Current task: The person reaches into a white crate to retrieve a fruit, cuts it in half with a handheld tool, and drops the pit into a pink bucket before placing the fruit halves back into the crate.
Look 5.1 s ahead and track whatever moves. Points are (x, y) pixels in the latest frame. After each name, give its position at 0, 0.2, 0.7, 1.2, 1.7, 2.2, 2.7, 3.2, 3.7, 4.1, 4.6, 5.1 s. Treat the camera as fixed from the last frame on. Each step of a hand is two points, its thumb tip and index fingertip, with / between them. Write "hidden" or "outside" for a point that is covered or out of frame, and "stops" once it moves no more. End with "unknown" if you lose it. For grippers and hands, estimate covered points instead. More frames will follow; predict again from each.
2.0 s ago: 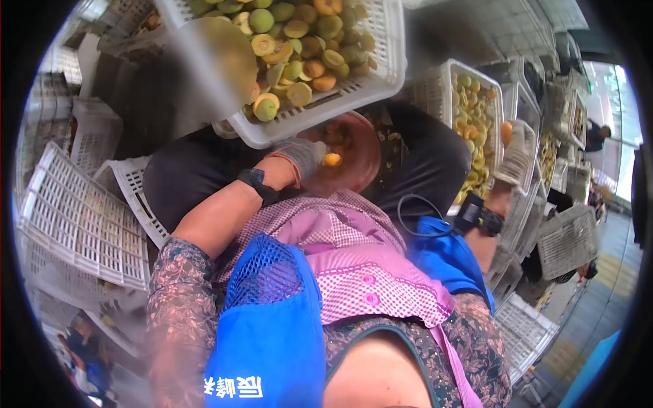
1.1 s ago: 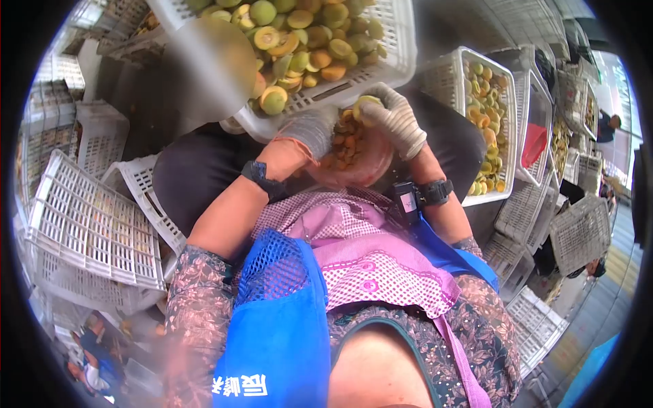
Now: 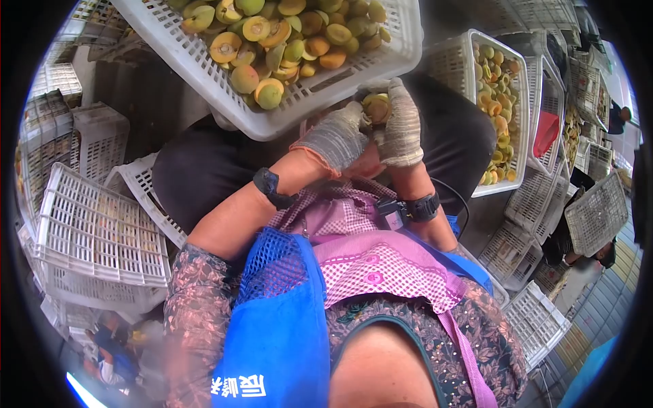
metal pitting tool: (365, 115) (366, 116) (357, 119) (342, 79) (353, 107) (361, 116) (351, 110) (357, 93) (365, 119) (358, 125) (349, 132) (341, 134)
green fruit half: (377, 106) (376, 106) (363, 109) (360, 88) (370, 107) (372, 106) (365, 94) (357, 90) (358, 104) (346, 105) (358, 110) (343, 121)
left hand: (367, 143)/(364, 120) (374, 148)/(377, 118) (363, 150)/(368, 133) (358, 109)/(361, 109) (356, 122)/(351, 111) (369, 144)/(370, 115) (372, 137)/(371, 120) (368, 128)/(364, 110) (373, 143)/(377, 121) (363, 142)/(370, 137) (355, 168)/(354, 173) (350, 164)/(355, 160)
right hand: (379, 90)/(368, 89) (375, 90)/(370, 84) (360, 93)/(355, 88) (369, 80)/(359, 67) (379, 88)/(368, 85) (363, 97)/(369, 83) (364, 73)/(361, 70) (375, 59)/(348, 68) (337, 88)/(347, 84) (353, 74)/(347, 88) (356, 90)/(346, 104) (324, 108)/(336, 124)

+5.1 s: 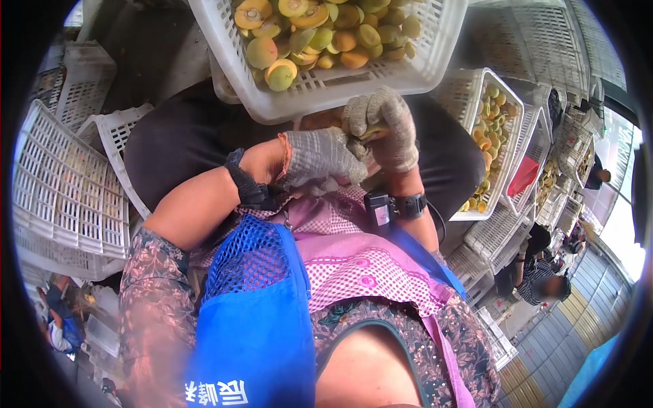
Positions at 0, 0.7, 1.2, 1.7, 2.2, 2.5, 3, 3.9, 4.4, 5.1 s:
metal pitting tool: (362, 141) (355, 128) (381, 127) (394, 130) (418, 123) (407, 122) (403, 121) (342, 144) (370, 160) (380, 107)
left hand: (367, 174)/(367, 170) (344, 141)/(344, 129) (386, 143)/(382, 131) (397, 148)/(395, 135) (421, 137)/(421, 125) (411, 133)/(408, 122) (403, 151)/(404, 133) (333, 159)/(334, 149) (369, 186)/(362, 173) (363, 113)/(368, 102)
right hand: (362, 113)/(362, 130) (520, 202)/(517, 196) (472, 152)/(484, 144) (498, 124)/(503, 119) (495, 119)/(502, 115) (509, 117)/(510, 114) (513, 121)/(521, 118) (483, 146)/(490, 140) (479, 189)/(483, 182) (499, 133)/(497, 120)

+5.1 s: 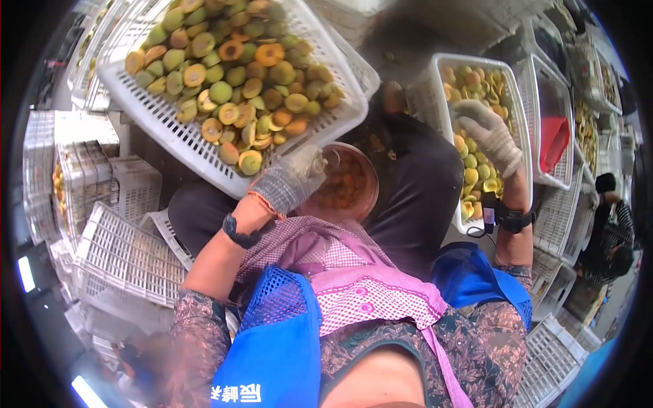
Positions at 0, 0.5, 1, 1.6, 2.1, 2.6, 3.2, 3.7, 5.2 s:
metal pitting tool: (331, 159) (290, 146) (291, 135) (321, 163) (339, 169) (346, 180) (341, 181) (320, 141) (337, 204)
orange fruit half: hidden hidden (302, 134) (318, 152) (336, 157) (337, 169) hidden hidden hidden
yellow-green fruit half: hidden hidden hidden hidden hidden hidden hidden (330, 141) (333, 165)
left hand: (317, 171)/(319, 160) (290, 165)/(285, 145) (306, 157)/(303, 151) (329, 180)/(330, 172) (338, 177)/(339, 173) (333, 221)/(340, 219) (337, 193)/(334, 187) (323, 169)/(323, 159) (329, 224)/(338, 214)
right hand: (465, 118)/(459, 106) (289, 58)/(280, 44) (305, 130)/(307, 114) (323, 136)/(310, 136) (344, 139)/(328, 143) (341, 146)/(325, 163) (355, 112)/(358, 96) (337, 117)/(316, 127) (346, 135)/(338, 149)

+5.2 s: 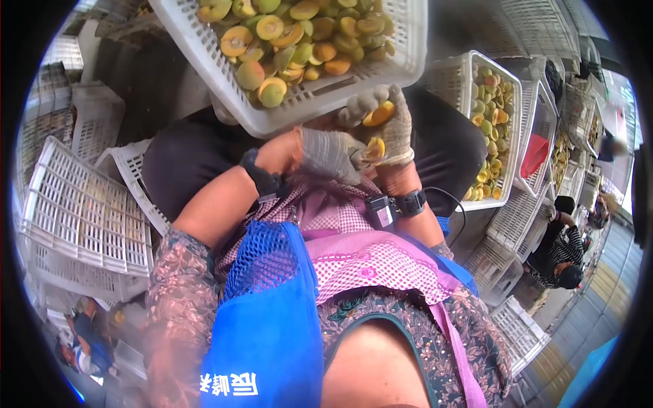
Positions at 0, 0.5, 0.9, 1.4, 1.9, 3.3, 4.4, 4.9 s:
metal pitting tool: (367, 154) (353, 118) (340, 76) (306, 59) (341, 67) (342, 113) (342, 91) (345, 94)
orange fruit half: (338, 65) (338, 65) (338, 65) (355, 71) (360, 84) (350, 102) (361, 95) (363, 94)
left hand: (357, 174)/(364, 165) (344, 135)/(348, 122) (329, 93)/(321, 87) (319, 75)/(320, 82) (344, 101)/(341, 95) (354, 142)/(353, 134) (345, 123)/(345, 101) (348, 118)/(345, 108)
right hand: (403, 88)/(392, 99) (387, 74)/(390, 64) (350, 71)/(352, 59) (356, 87)/(351, 65) (373, 83)/(356, 73) (360, 87)/(345, 83) (361, 80)/(355, 73) (363, 93)/(359, 76)

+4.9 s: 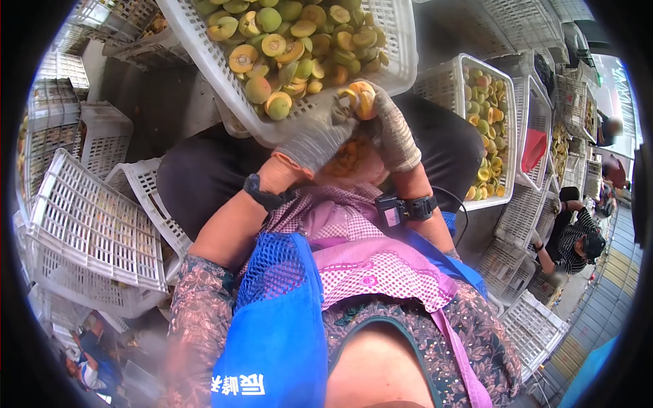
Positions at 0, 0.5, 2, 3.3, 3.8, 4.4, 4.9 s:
metal pitting tool: (346, 101) (355, 113) hidden (352, 127) (347, 93) (350, 113) (350, 115)
orange fruit half: (362, 100) (361, 103) (349, 114) hidden hidden hidden hidden
yellow-green fruit half: hidden hidden hidden hidden (359, 83) (362, 106) (354, 108)
left hand: (351, 123)/(347, 114) (329, 158)/(336, 144) (365, 148)/(371, 144) (356, 137)/(353, 129) (355, 116)/(351, 109) (348, 126)/(347, 122) (365, 143)/(368, 133)
right hand: (363, 99)/(357, 83) (384, 84)/(354, 84) (349, 105)/(347, 101) (392, 44)/(393, 31) (375, 68)/(355, 64) (364, 87)/(349, 91) (358, 93)/(346, 95)

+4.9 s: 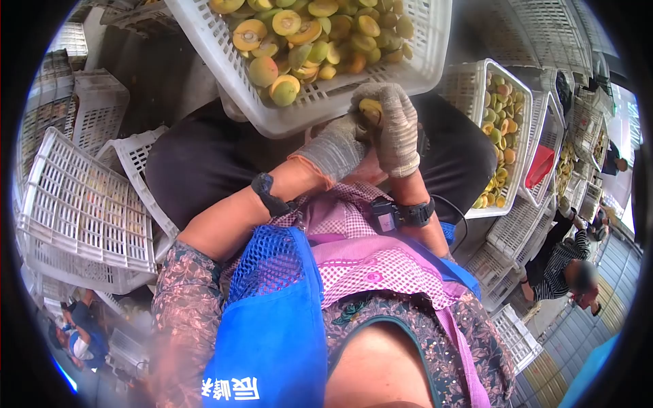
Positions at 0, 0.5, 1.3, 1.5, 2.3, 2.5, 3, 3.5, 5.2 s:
metal pitting tool: (363, 111) (363, 115) hidden hidden (356, 141) (372, 132) (349, 63) (367, 109) (370, 151)
green fruit half: hidden hidden hidden hidden hidden hidden (374, 57) (381, 103) hidden
left hand: (376, 146)/(381, 135) (364, 141)/(366, 132) (361, 142)/(360, 139) (364, 162)/(358, 160) (349, 156)/(350, 145) (362, 138)/(361, 129) (358, 91)/(355, 82) (366, 125)/(361, 118) (358, 171)/(360, 163)
right hand: (379, 95)/(364, 93) (360, 112)/(366, 92) (350, 99)/(354, 93) (349, 102)/(351, 101) (508, 122)/(511, 117) (486, 74)/(490, 65) (388, 49)/(375, 37) (386, 87)/(372, 83) (518, 137)/(515, 132)

